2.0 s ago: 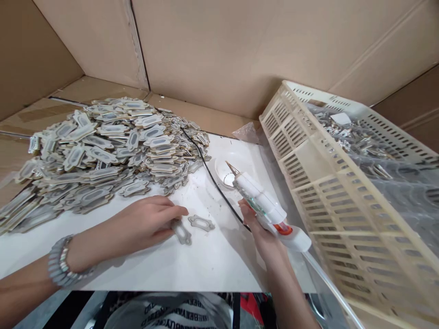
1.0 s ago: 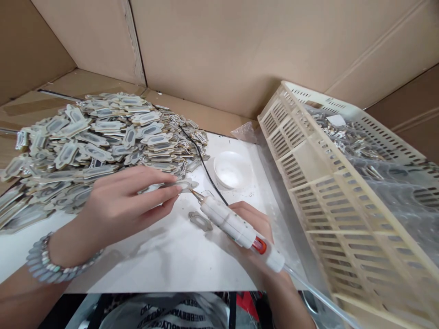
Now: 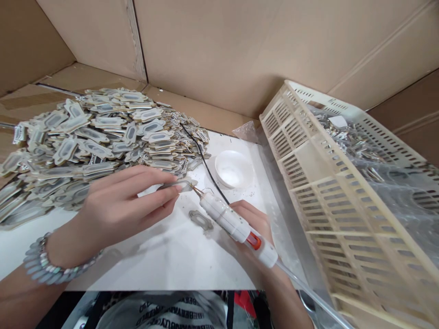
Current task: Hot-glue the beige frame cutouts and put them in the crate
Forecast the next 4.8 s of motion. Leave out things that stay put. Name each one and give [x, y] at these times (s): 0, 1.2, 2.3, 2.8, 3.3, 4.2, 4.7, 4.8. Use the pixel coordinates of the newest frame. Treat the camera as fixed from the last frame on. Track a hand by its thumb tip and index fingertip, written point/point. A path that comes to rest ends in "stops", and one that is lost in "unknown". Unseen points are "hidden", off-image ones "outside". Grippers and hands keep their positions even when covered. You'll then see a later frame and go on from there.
white hot glue gun: [233, 224] [263, 212] [281, 216] [278, 210] [265, 205] [231, 230] stops
beige frame cutout: [174, 186] [209, 217] [251, 256] [237, 274] [191, 193] [175, 185] stops
left hand: [173, 189]/[175, 194] [201, 216]/[206, 207] unknown
right hand: [228, 225]/[224, 227] [227, 218]/[228, 220] [271, 260]/[247, 239] [265, 236]/[241, 228] [241, 217]/[235, 218] [227, 223]/[218, 221] [226, 221]/[218, 224] [225, 221]/[218, 225]

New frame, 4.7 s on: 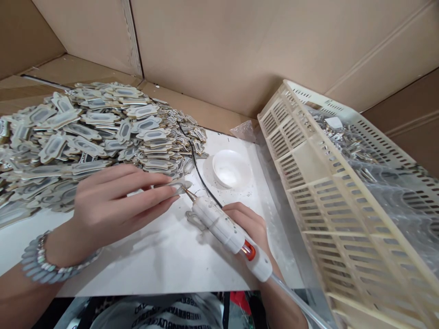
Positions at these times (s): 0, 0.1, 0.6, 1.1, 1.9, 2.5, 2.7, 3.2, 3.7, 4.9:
white hot glue gun: [227, 232] [228, 232] [230, 232] [245, 215] [253, 212] [254, 210] [254, 214] [231, 229] [228, 227] [229, 226]
beige frame cutout: [168, 186] [168, 187] [168, 186] [161, 180] [122, 178] [126, 181] stops
beige frame cutout: [196, 221] [196, 221] [196, 221] [196, 221] [196, 221] [197, 220] [186, 193] [176, 183] stops
left hand: [172, 191]/[173, 194] [173, 192]/[173, 195] [172, 190]/[171, 193] [165, 179]/[162, 176] [132, 184]/[126, 168] [192, 215]/[207, 210] [185, 196]/[193, 194] [176, 190]/[181, 194] [177, 192]/[181, 197] [174, 191]/[174, 194]
right hand: [223, 222]/[215, 225] [222, 223]/[215, 226] [226, 221]/[217, 226] [232, 213]/[232, 220] [237, 209]/[242, 222] [238, 209]/[241, 218] [236, 210]/[238, 220] [226, 224]/[221, 226] [225, 224]/[219, 226] [230, 223]/[223, 226]

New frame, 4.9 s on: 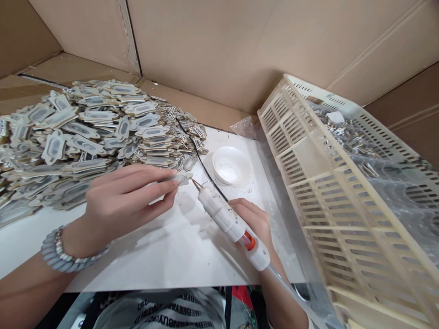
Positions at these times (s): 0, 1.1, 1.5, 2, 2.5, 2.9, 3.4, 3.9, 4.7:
white hot glue gun: [229, 222] [267, 209] [261, 213] [261, 202] [241, 223] [226, 228] [223, 226] [223, 225] [250, 204]
beige frame cutout: [174, 180] [243, 237] [236, 258] [196, 210] [176, 180] stops
left hand: [173, 187]/[173, 190] [219, 238]/[246, 239] [227, 254]/[247, 254] [194, 208]/[205, 199] [176, 184]/[183, 176] [177, 185]/[178, 181] [180, 184]/[177, 183] stops
right hand: [230, 219]/[223, 222] [251, 228]/[230, 217] [246, 234]/[230, 229] [240, 210]/[229, 211] [227, 217]/[227, 226] [224, 220]/[217, 223] [224, 219]/[218, 222] [226, 220]/[221, 226] [229, 204]/[231, 209]

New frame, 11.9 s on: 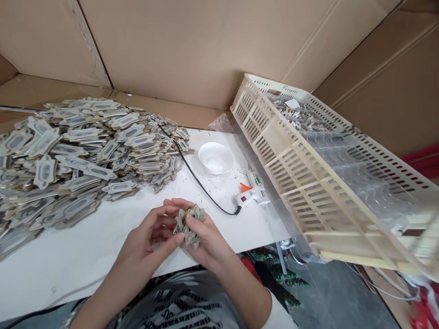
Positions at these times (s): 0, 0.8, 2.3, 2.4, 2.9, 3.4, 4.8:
bunch of beige frame cutouts: [190, 226] [202, 219] [196, 225] [196, 226] [192, 228] [192, 228] [189, 221]
left hand: [181, 231]/[177, 215] [163, 225]/[162, 225] [175, 250]/[192, 238] [175, 248]/[192, 238] [169, 245]/[173, 219] [176, 249]/[183, 231] [157, 256]/[163, 241]
right hand: [184, 216]/[173, 202] [202, 199]/[193, 194] [208, 227]/[200, 219] [205, 224]/[199, 213] [194, 252]/[196, 226] [201, 253]/[194, 230] [198, 237]/[195, 231]

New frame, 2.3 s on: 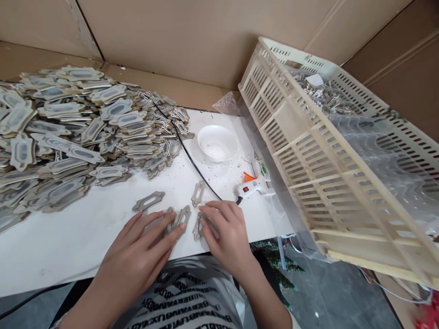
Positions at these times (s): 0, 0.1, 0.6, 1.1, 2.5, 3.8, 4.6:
bunch of beige frame cutouts: [189, 216] [189, 216] [185, 219] [185, 219] [182, 212] [180, 206] [174, 209]
beige frame cutout: [149, 201] [149, 201] [155, 205] [157, 210] [156, 212] [154, 207] [146, 214]
left hand: [167, 240]/[185, 228] [166, 238]/[186, 228] [159, 236]/[165, 209] [166, 240]/[176, 222] [147, 246]/[153, 231] [173, 248]/[177, 218] [68, 263]/[80, 247]
right hand: [203, 218]/[195, 210] [200, 215]/[194, 203] [187, 243]/[190, 217] [194, 245]/[187, 221] [191, 229]/[189, 222] [191, 221]/[183, 210] [153, 247]/[140, 242]

